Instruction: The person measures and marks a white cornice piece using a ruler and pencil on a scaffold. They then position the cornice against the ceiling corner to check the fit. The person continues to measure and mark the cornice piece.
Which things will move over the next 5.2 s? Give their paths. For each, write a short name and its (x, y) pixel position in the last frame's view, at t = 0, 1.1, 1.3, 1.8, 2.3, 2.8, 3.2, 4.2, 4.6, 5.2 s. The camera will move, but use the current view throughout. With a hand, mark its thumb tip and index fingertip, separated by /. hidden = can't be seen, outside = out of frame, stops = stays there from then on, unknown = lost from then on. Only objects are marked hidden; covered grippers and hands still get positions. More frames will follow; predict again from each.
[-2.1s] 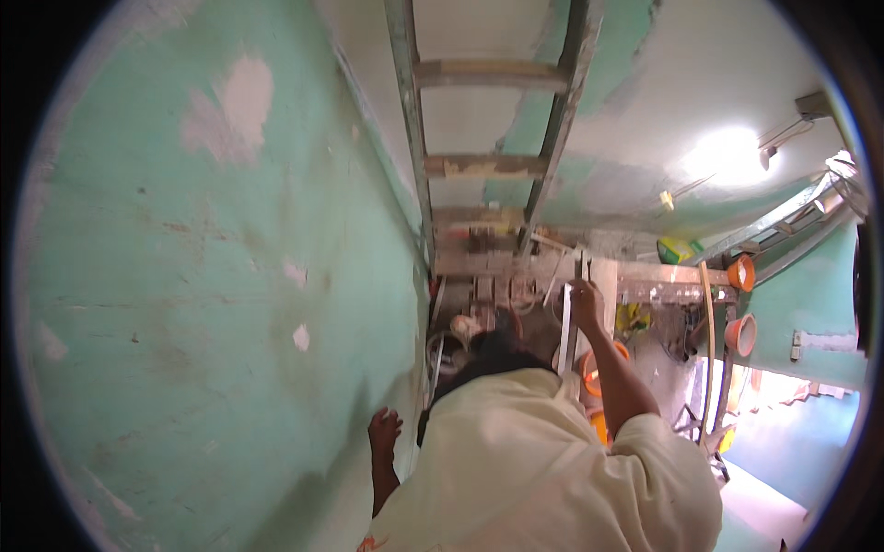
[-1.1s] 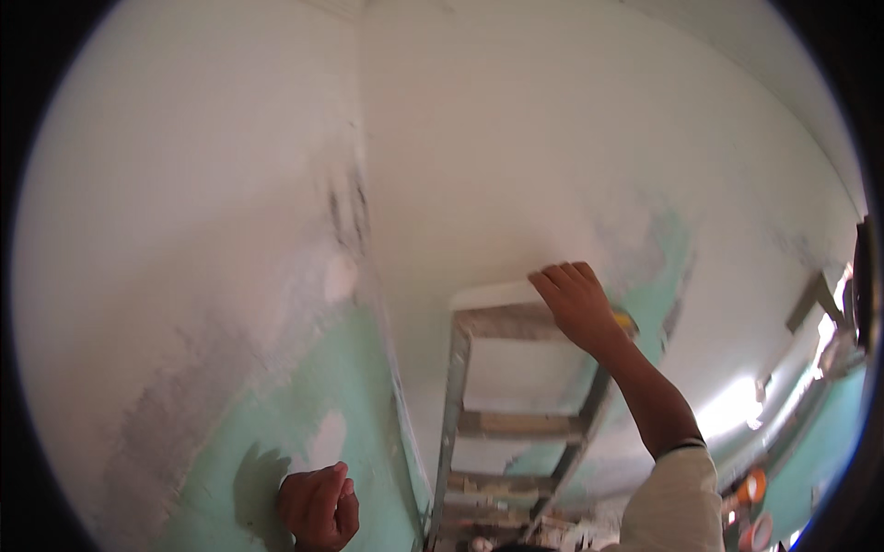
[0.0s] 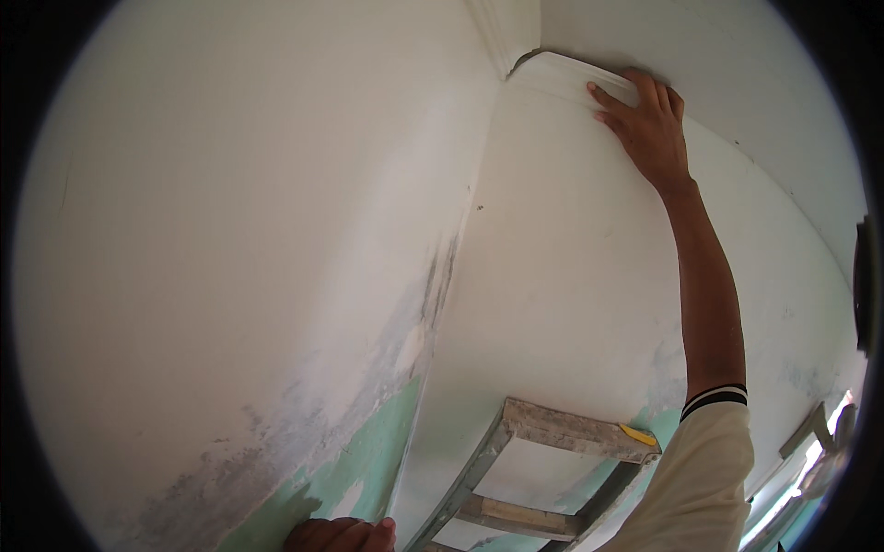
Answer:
short white cornice piece: (573, 77) (593, 80) stops
left hand: (381, 538)/(385, 524) (383, 538)/(384, 525) (382, 537)/(382, 527) (382, 535)/(380, 530) (382, 533)/(382, 528) (380, 534)/(380, 529) (381, 534)/(380, 528) (381, 534)/(377, 527) (411, 452)/(414, 430) (591, 149)/(569, 91)
right hand: (606, 115)/(594, 87) (593, 105)/(642, 90) (592, 102)/(643, 90) (592, 96)/(645, 90) (585, 96)/(639, 86) (591, 100)/(639, 85) (600, 104)/(636, 88) (658, 116)/(662, 100) stops

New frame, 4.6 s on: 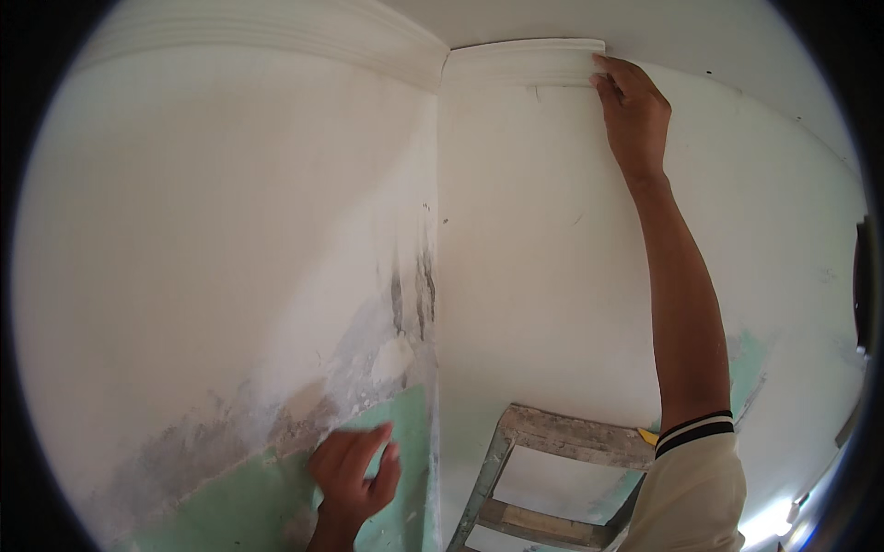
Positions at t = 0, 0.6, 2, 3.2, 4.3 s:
left hand: (388, 450)/(385, 429) (549, 136)/(514, 84) (549, 138)/(517, 87) (497, 126)/(463, 113) (487, 129)/(469, 115)

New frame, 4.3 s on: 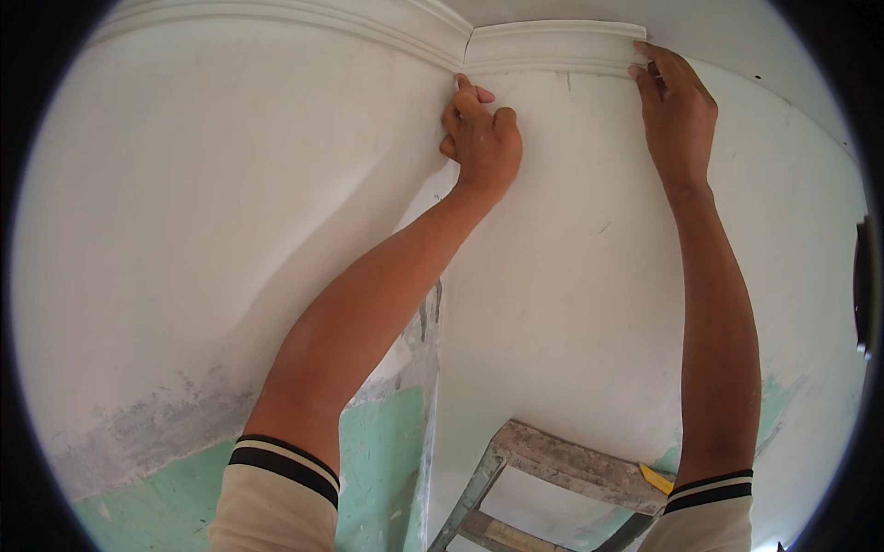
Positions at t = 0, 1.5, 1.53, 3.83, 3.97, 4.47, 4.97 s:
left hand: (507, 117)/(488, 101) (515, 123)/(508, 101) (514, 123)/(507, 100) unknown
right hand: (637, 67)/(638, 44) (638, 67)/(635, 46) (637, 69)/(635, 47) outside unknown

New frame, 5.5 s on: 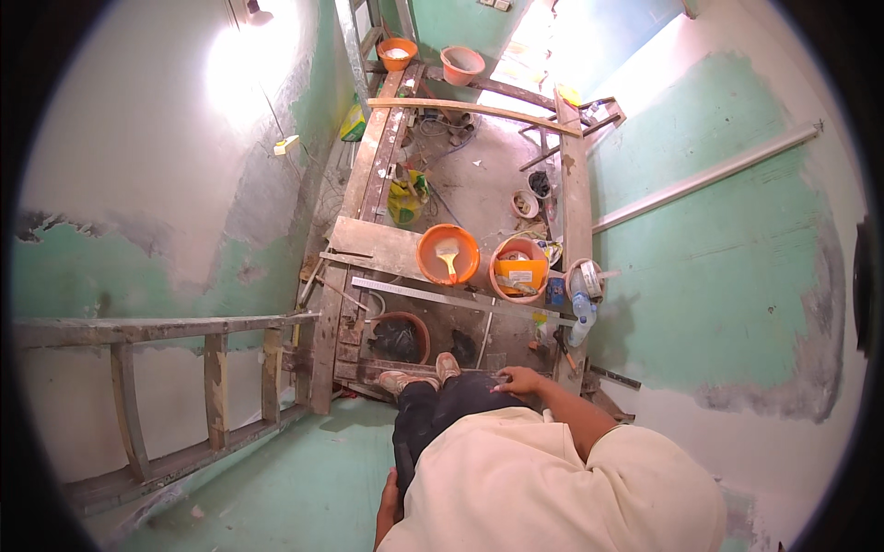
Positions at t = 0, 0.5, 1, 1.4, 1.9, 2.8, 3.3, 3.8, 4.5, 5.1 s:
orange bucket with paintbrush: (447, 255) (447, 255) (447, 255) (447, 255) (447, 255) (450, 251) (442, 266) (485, 332) (574, 397) (579, 392)
left hand: (391, 467)/(397, 463) (418, 453)/(420, 445) (424, 444)/(411, 435) (433, 440)/(418, 435) (415, 426)/(404, 421) (443, 428)/(419, 423) (445, 426)/(421, 421) (444, 426)/(420, 417) (450, 420)/(427, 407) (457, 426)/(433, 411)
right hand: (495, 391)/(497, 375) (490, 413)/(489, 401) (498, 417)/(496, 406) (500, 423)/(501, 410) (488, 422)/(493, 409) (409, 245)/(423, 241) (452, 260)/(456, 266) (492, 339)/(495, 346) (582, 402)/(577, 406) (594, 402)/(591, 406)

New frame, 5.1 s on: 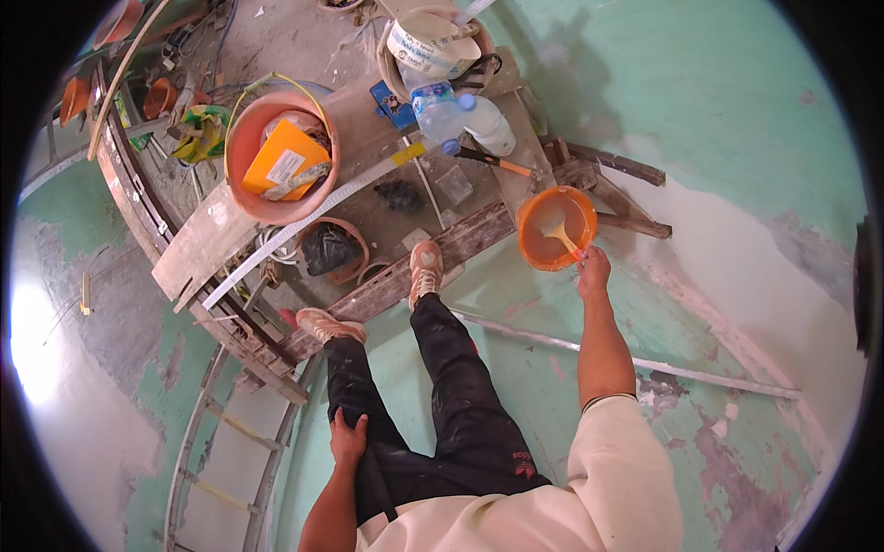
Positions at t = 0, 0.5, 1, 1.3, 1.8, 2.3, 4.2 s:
left hand: (365, 418)/(337, 409) (358, 417)/(330, 407) (336, 412)/(323, 395) (319, 446)/(314, 425) (261, 445)/(266, 431) (127, 387)/(130, 375) unknown
right hand: (590, 242)/(586, 252) (572, 247)/(571, 245) (455, 332)/(471, 306) (317, 380)/(325, 335) (196, 337)/(209, 298) (168, 291)/(179, 265) (296, 391)/(309, 393)

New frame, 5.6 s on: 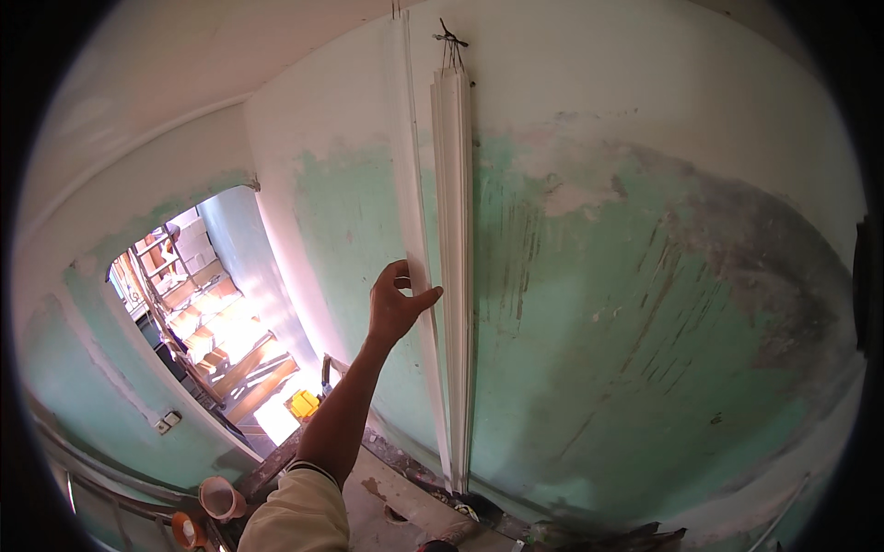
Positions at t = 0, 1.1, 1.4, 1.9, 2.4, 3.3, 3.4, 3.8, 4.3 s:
long white cornice strip: (414, 248) (452, 372) (480, 431) (548, 509) (527, 530) outside outside outside outside
left hand: (436, 290)/(412, 267) (402, 449)/(412, 462) (438, 483)/(450, 498) (473, 494)/(485, 506) (488, 500)/(489, 504) outside outside outside outside
right hand: (518, 538)/(527, 530) (435, 379)/(432, 374) (517, 407)/(521, 381) (587, 495)/(592, 468) outside unknown

